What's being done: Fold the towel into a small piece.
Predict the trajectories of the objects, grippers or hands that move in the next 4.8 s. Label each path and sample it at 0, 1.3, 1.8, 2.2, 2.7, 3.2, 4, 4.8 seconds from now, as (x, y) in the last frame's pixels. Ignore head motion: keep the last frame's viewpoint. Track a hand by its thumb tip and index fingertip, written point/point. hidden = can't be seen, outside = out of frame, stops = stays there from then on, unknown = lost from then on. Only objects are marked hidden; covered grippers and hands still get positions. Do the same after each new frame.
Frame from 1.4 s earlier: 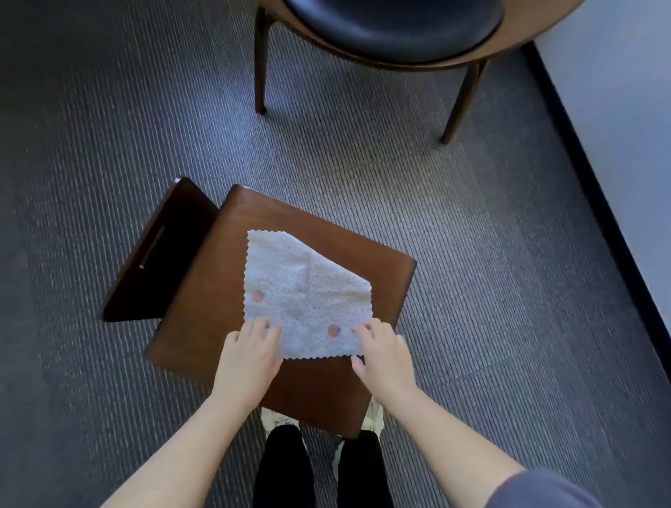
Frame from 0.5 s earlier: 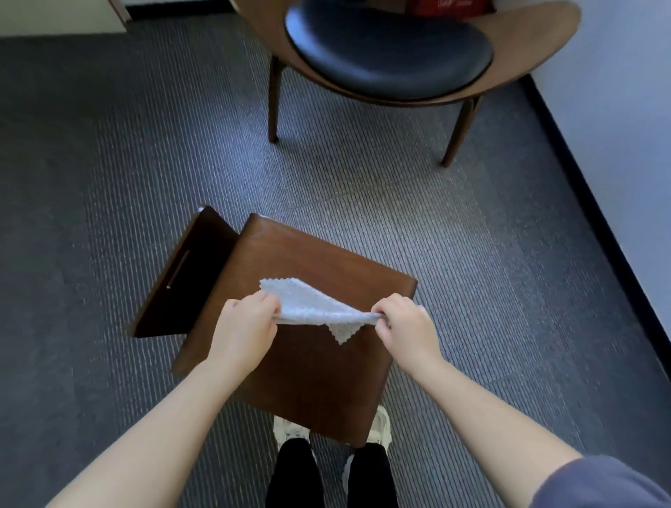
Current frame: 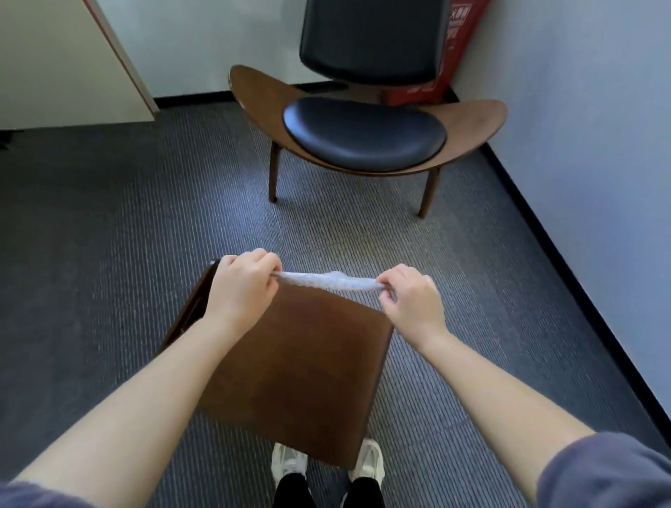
white patterned towel: (330, 281) (315, 352) (313, 353) (314, 352) (312, 352) (313, 353) (306, 359) (304, 366)
left hand: (265, 277)/(272, 275) (303, 337)/(303, 312) (292, 332)/(278, 308) (285, 351)/(272, 326) (282, 367)/(270, 341) (279, 383)/(266, 355) (264, 406)/(258, 417) (260, 368)/(258, 372)
right hand: (385, 292)/(380, 287) (326, 335)/(330, 311) (330, 331)/(339, 308) (331, 347)/(338, 322) (333, 363)/(343, 336) (334, 376)/(343, 347) (359, 403)/(359, 403) (351, 362)/(350, 364)

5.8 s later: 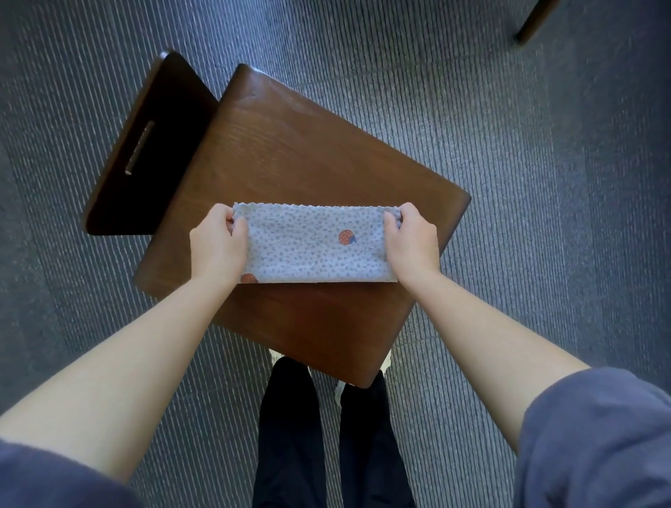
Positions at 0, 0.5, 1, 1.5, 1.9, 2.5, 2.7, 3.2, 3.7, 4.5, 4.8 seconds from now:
white patterned towel: (317, 244) (316, 243) (321, 242) (304, 244) (307, 245) (331, 241) (337, 233) (331, 237) (326, 236) (320, 233) (312, 242)
left hand: (237, 213)/(238, 224) (236, 211)/(214, 199) (320, 247)/(311, 204) (267, 254)/(250, 206) (268, 254)/(249, 204) (299, 267)/(304, 223) (269, 219)/(265, 172) (320, 248)/(302, 197) (318, 223)/(303, 177) (299, 294)/(299, 293) (279, 271)/(278, 270)
right hand: (392, 210)/(398, 230) (390, 215)/(406, 203) (341, 256)/(357, 214) (312, 247)/(325, 202) (314, 249)/(324, 206) (380, 252)/(398, 215) (401, 253)/(407, 254) (348, 249)/(350, 212) (329, 214)/(340, 170) (360, 311)/(352, 285) (364, 287)/(358, 289)

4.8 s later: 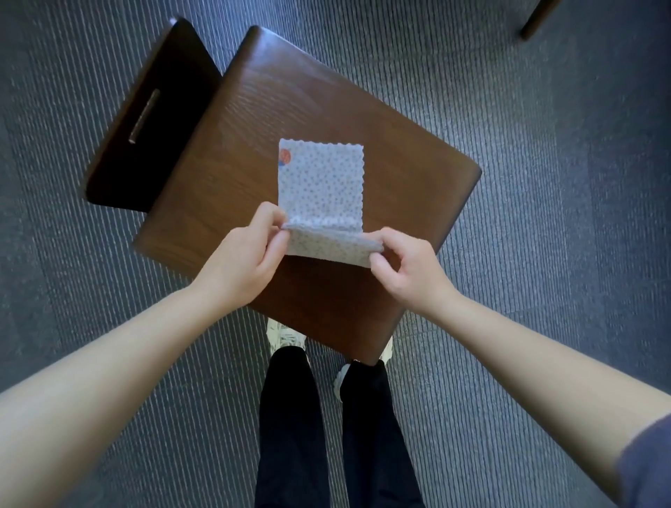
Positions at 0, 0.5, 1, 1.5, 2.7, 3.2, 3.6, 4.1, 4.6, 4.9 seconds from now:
white patterned towel: (322, 202) (315, 193) (314, 188) (309, 189) (307, 191) (321, 187) (321, 187) (319, 190) stops
left hand: (288, 230)/(286, 230) (272, 161)/(277, 165) (267, 148)/(271, 155) (269, 146)/(269, 153) (267, 227)/(257, 230) (310, 195)/(291, 147) stops
right hand: (374, 252)/(368, 255) (355, 167)/(350, 182) (354, 159)/(353, 172) (315, 165)/(323, 168) (315, 163)/(323, 165) (374, 172)/(365, 174) (365, 205)/(359, 215) (335, 221)/(341, 251) (337, 219)/(342, 242) (346, 231)/(349, 259)

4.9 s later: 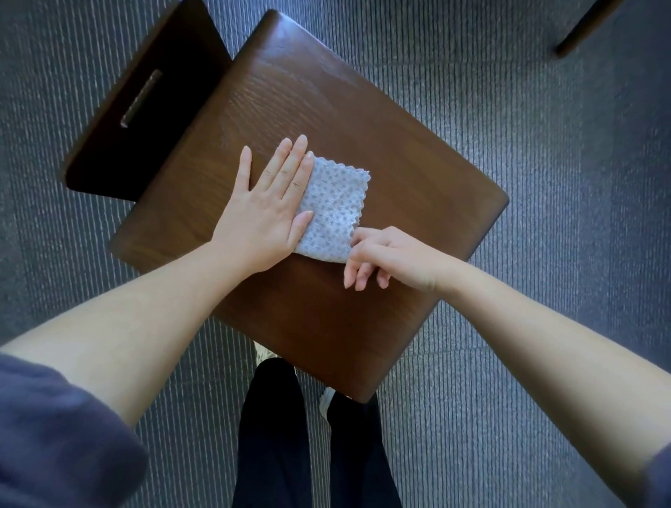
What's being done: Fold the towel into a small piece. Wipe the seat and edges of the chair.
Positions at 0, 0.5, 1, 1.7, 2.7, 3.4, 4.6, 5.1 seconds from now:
white patterned towel: (327, 208) (317, 205) (314, 197) (305, 194) outside hidden hidden hidden
left hand: (312, 204)/(304, 150) (299, 207)/(282, 144) (281, 180)/(243, 113) (284, 200)/(253, 161) outside unknown
right hand: (351, 255)/(352, 288) (365, 202)/(360, 171) (363, 218)/(373, 200) (330, 183)/(344, 137) outside unknown

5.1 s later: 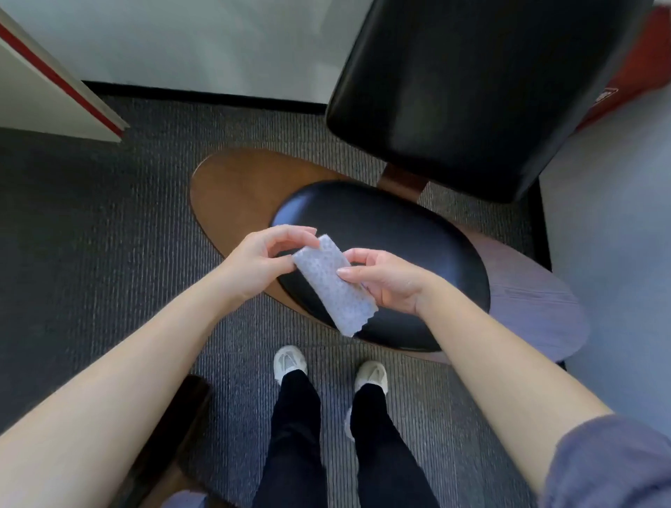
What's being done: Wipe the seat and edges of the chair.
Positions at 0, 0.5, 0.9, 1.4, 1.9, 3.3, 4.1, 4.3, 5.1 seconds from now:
white patterned towel: (335, 286) (311, 198) (336, 173) (344, 174) (348, 176) (274, 151) (218, 152) (205, 162) (214, 163)
left hand: (303, 261)/(321, 248) (231, 194)/(224, 166) (221, 180)/(207, 155) (223, 180)/(208, 155) (226, 177)/(206, 154) (221, 184)/(210, 157) (203, 193)/(197, 203) (177, 196)/(175, 179) (204, 164)/(201, 146)
right hand: (336, 273)/(332, 270) (317, 197)/(312, 190) (342, 171)/(337, 167) (356, 180)/(352, 177) (362, 181)/(356, 181) (288, 153)/(278, 150) (236, 152)/(228, 160) (221, 161)/(204, 162) (221, 157)/(215, 153)

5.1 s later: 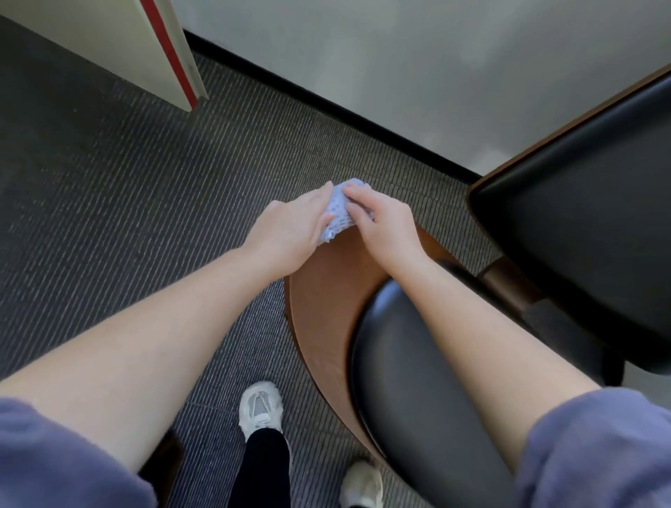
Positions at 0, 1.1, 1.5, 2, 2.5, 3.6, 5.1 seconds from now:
white patterned towel: (340, 209) (295, 306) (320, 375) (352, 430) (355, 438) (388, 294) (452, 251)
left hand: (329, 209)/(328, 179) (297, 329)/(295, 326) (327, 389)/(324, 395) (358, 440)/(364, 450) (363, 449)/(361, 454) (378, 276)/(382, 287) (328, 226)/(318, 197)
right hand: (354, 207)/(344, 196) (346, 312)/(302, 292) (364, 374)/(322, 366) (388, 426)/(350, 423) (387, 441)/(351, 429) (391, 317)/(380, 297) (461, 262)/(451, 267)

